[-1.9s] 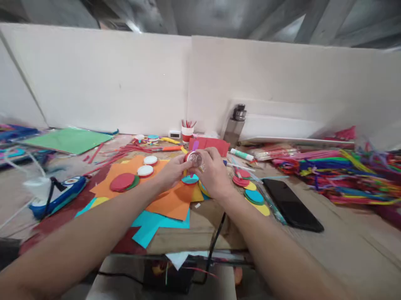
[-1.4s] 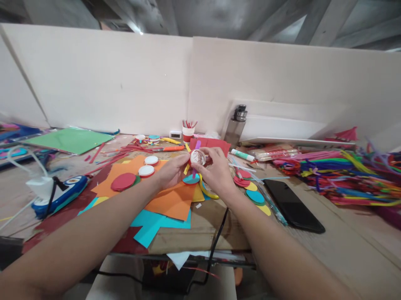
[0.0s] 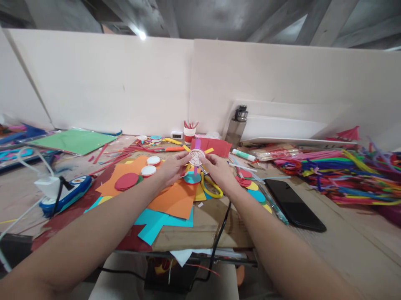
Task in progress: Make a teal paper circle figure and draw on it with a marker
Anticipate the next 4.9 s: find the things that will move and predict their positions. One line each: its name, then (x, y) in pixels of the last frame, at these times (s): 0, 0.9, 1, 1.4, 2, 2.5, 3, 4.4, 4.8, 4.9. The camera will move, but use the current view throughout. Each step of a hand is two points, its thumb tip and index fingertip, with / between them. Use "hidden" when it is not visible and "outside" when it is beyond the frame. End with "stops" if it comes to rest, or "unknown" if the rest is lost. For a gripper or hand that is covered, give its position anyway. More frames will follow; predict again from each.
white patterned paper cup base: (197, 157) (189, 151) (188, 151) (197, 159) (194, 165) (187, 187) stops
red disc with purple and yellow strips: (196, 155) (188, 149) (188, 149) (194, 157) (183, 152) stops
blue hot glue gun: hidden hidden hidden hidden hidden (217, 163) hidden (227, 143) (213, 149) (212, 149)
left hand: (195, 155)/(195, 156) (185, 147)/(184, 152) (184, 147)/(184, 151) (194, 153)/(191, 159) (181, 144)/(184, 148) (176, 142)/(181, 145) stops
right hand: (200, 156)/(200, 161) (209, 154)/(214, 153) (209, 154)/(213, 153) (195, 166)/(198, 151) (193, 171)/(197, 164) (215, 164)/(222, 162) unknown

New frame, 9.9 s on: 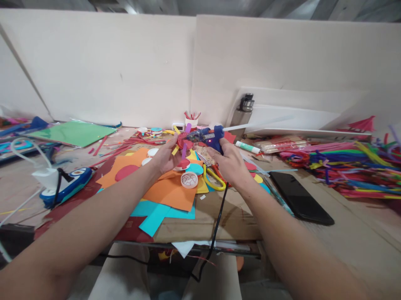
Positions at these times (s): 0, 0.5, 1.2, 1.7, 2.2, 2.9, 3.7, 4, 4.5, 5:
white patterned paper cup base: (189, 179) (189, 179) (189, 179) (195, 161) (201, 149) (201, 149) (203, 150) (204, 149) (203, 151) (200, 150)
red disc with purple and yellow strips: (185, 142) (182, 135) (181, 138) (183, 140) (193, 147) (194, 148) (197, 148) stops
blue hot glue gun: (212, 137) (214, 145) (215, 153) (229, 159) stops
left hand: (177, 133)/(184, 136) (175, 129)/(181, 132) (177, 135)/(177, 136) (180, 136)/(181, 137) (193, 145)/(194, 145) (194, 147)/(196, 142) (195, 150)/(197, 148) (197, 148)/(199, 150) (198, 146)/(198, 152) (200, 148)/(197, 147)

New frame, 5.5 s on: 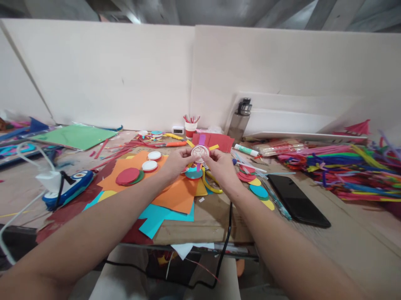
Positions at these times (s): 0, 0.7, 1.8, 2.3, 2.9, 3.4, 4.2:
white patterned paper cup base: (200, 154) hidden hidden (141, 131) stops
white-rimmed red disc with teal tab: (181, 166) (181, 166) (181, 166) (180, 166) (175, 155) (179, 152) (183, 152)
right hand: (202, 153)/(204, 158) (196, 162)/(197, 158) (203, 159)/(199, 158) (203, 161)/(201, 164) (189, 164)/(187, 165) (193, 171)/(195, 171) (196, 173)/(196, 173)

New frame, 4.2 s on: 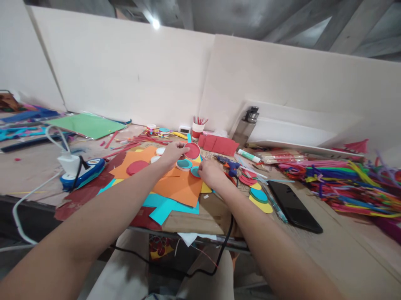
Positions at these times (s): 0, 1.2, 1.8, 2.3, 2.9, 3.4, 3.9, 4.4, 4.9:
blue hot glue gun: (231, 165) (231, 165) (227, 160) (236, 149) (218, 146) (211, 151) stops
white-rimmed red disc with teal tab: (192, 151) (195, 150) (188, 148) (190, 147) (185, 145) (186, 144) stops
left hand: (191, 149)/(189, 148) (201, 154)/(194, 148) (189, 148)/(188, 146) (191, 148)/(190, 147) (185, 144)/(184, 145) (187, 144)/(185, 145) stops
right hand: (202, 172)/(201, 172) (199, 160)/(204, 157) (223, 159)/(230, 159) (236, 159)/(241, 155) (214, 159)/(213, 151) (209, 160)/(209, 151) (209, 160)/(209, 151) (207, 160)/(207, 151) (208, 160)/(209, 153)

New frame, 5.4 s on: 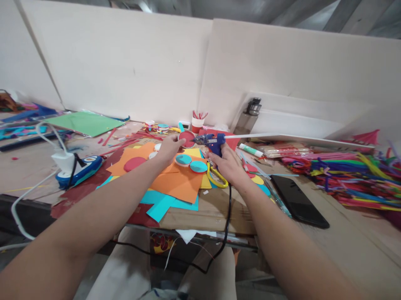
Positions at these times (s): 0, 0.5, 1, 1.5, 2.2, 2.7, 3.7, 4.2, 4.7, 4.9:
blue hot glue gun: (214, 142) (214, 145) (228, 150) (231, 159) stops
white-rimmed red disc with teal tab: (186, 139) (187, 140) (184, 139) (187, 142) (188, 142) (194, 143) (197, 144) (196, 143) stops
left hand: (189, 139)/(187, 141) (188, 141)/(187, 142) (185, 138)/(183, 139) (189, 141)/(187, 141) (189, 141)/(188, 142) (195, 143)/(194, 143) (200, 146)/(197, 144) (202, 150)/(198, 145) stops
right hand: (210, 153)/(209, 147) (209, 154)/(210, 144) (227, 153)/(225, 159) (199, 165)/(202, 162) (205, 161)/(202, 160) (198, 154)/(205, 154) (199, 152)/(205, 154) (199, 154)/(202, 153) (197, 154)/(200, 152) (197, 154)/(200, 151)

